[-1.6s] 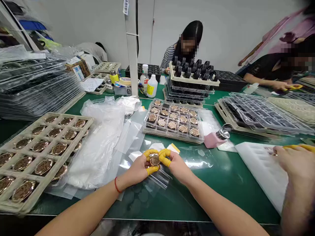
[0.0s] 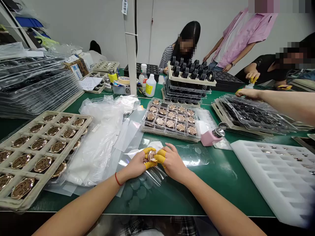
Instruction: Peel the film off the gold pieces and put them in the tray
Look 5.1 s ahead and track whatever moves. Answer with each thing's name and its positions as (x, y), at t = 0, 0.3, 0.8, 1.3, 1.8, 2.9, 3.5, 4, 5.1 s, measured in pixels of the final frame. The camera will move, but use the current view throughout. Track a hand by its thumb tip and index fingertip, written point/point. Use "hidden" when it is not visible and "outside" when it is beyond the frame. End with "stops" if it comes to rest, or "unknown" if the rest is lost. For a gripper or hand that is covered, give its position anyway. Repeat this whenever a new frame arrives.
rose gold watch case: (152, 156) (152, 155) (153, 155) (166, 100) hidden (164, 105) stops
rose gold watch case: (156, 102) (156, 102) (156, 102) (156, 102) (155, 102) (150, 154) (149, 150) (140, 142) (145, 147)
clear plastic film sheet: (140, 187) (140, 187) (140, 187) (140, 187) (140, 187) (140, 187) (140, 187) (146, 175) (149, 177)
small white paper card: hidden hidden hidden hidden hidden (153, 153) (167, 150) hidden hidden
left hand: (160, 163)/(160, 150) (160, 163)/(159, 150) (158, 163)/(157, 147) (155, 162)/(152, 145) (155, 162)/(156, 149) (157, 162)/(155, 148) (154, 157)/(150, 143) (144, 143)/(142, 136) (150, 153)/(147, 140)
right hand: (164, 159)/(155, 161) (164, 159)/(157, 158) (153, 152)/(152, 141) (165, 100)/(164, 100) (155, 101)/(157, 101) (157, 156)/(154, 156) (161, 146)/(159, 143) (157, 170)/(149, 171) (157, 155)/(155, 151)

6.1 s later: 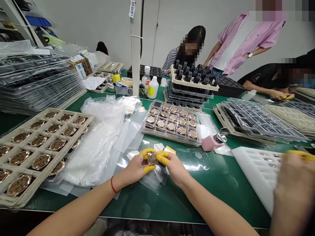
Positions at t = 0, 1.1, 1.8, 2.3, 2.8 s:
rose gold watch case: (152, 159) (151, 159) (151, 159) (151, 158) (155, 131)
small white paper card: hidden (159, 154) (165, 155) (169, 155) (174, 159)
left hand: (155, 167)/(156, 152) (155, 165)/(155, 151) (157, 165)/(159, 153) (155, 166)/(155, 152) (154, 160)/(153, 145)
right hand: (155, 157)/(154, 159) (164, 155)/(161, 155) (160, 159)/(154, 161) (173, 154)/(169, 149) (154, 127)/(154, 125)

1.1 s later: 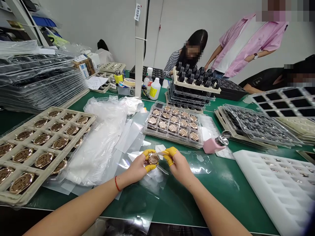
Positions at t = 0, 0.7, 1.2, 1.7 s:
rose gold watch case: (153, 159) (153, 160) (153, 159) (157, 132)
small white paper card: (160, 155) (167, 156) (171, 156) (176, 161)
left hand: (156, 166)/(156, 152) (159, 166)/(161, 154) (157, 167)/(157, 153) (156, 161)/(155, 146)
right hand: (166, 156)/(163, 156) (162, 160)/(155, 162) (175, 156)/(171, 150) (156, 128)/(156, 126)

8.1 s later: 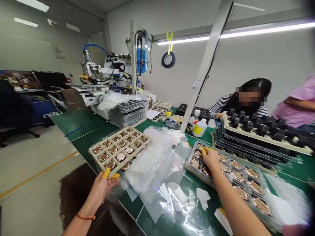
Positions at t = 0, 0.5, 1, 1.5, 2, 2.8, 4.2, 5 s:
rose gold watch case: (137, 144) (165, 155) (202, 169) (249, 187) (244, 189) (244, 189) (189, 198) (191, 201)
beige compartment tray of watch cases: (120, 148) (150, 154) (188, 161) (238, 170) (237, 173) (224, 169) stops
clear plastic film sheet: hidden hidden hidden (183, 215) (182, 196) (185, 225) (190, 219) (190, 219)
right hand: (202, 150)/(201, 150) (204, 157)/(200, 154) outside (260, 211)/(261, 197) (274, 219)/(262, 209) (263, 212)/(252, 198) (193, 193)/(192, 187) outside

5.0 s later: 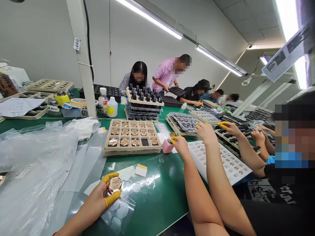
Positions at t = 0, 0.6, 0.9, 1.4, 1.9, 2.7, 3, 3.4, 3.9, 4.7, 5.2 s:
rose gold watch case: (115, 184) (112, 181) (112, 180) (115, 184) (115, 178) (112, 177) (116, 181) stops
clear plastic film sheet: (111, 216) (111, 216) (111, 216) (111, 216) (111, 216) (107, 226) (113, 229) (113, 235) stops
small white wipe: (171, 140) (110, 187) (111, 185) (114, 180) (129, 164) hidden hidden hidden hidden hidden hidden
small white paper card: hidden hidden hidden hidden hidden hidden hidden hidden (136, 169) (128, 177) (122, 184)
left hand: (123, 189)/(119, 174) (119, 188)/(117, 172) (119, 187)/(117, 172) (119, 191)/(122, 179) (117, 185)/(117, 170) (117, 184)/(114, 168) (119, 189)/(120, 172) (120, 189)/(120, 172) (121, 188)/(120, 172) (122, 188)/(122, 174) (124, 188)/(124, 176)
right hand: (175, 138)/(173, 140) (118, 183)/(108, 185) (120, 182)/(110, 184) (121, 182)/(111, 183) (131, 167)/(127, 163) (125, 173)/(128, 175) (118, 177)/(118, 182) (117, 178)/(118, 182) (131, 171)/(131, 169) (125, 179)/(121, 180) (128, 181)/(120, 186)

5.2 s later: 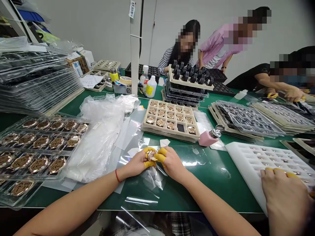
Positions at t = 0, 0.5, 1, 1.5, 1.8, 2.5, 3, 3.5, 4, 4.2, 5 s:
rose gold watch case: (151, 155) (152, 156) (152, 156) (152, 156) (153, 157) (152, 157) (152, 156) (153, 155) (187, 123) (184, 126) hidden
small white paper card: (156, 158) (159, 155) (158, 156) (156, 161) (158, 161) (158, 160) (157, 159) (168, 157) (173, 156) stops
left hand: (159, 162)/(159, 152) (159, 163)/(160, 153) (158, 164)/(158, 153) (158, 164)/(158, 154) (159, 165)/(158, 154) (158, 165)/(158, 155) (158, 166)/(158, 154) (158, 164)/(158, 151) (156, 160)/(155, 144) (156, 159)/(156, 149) (156, 158)/(157, 151)
right hand: (161, 158)/(154, 159) (165, 156)/(158, 156) (162, 158)/(157, 157) (162, 160)/(156, 163) (165, 160)/(157, 160) (167, 160)/(157, 160) (165, 160)/(157, 159) (170, 154)/(167, 149) (186, 122)/(183, 121) (187, 122)/(184, 122) (171, 125)/(172, 124)

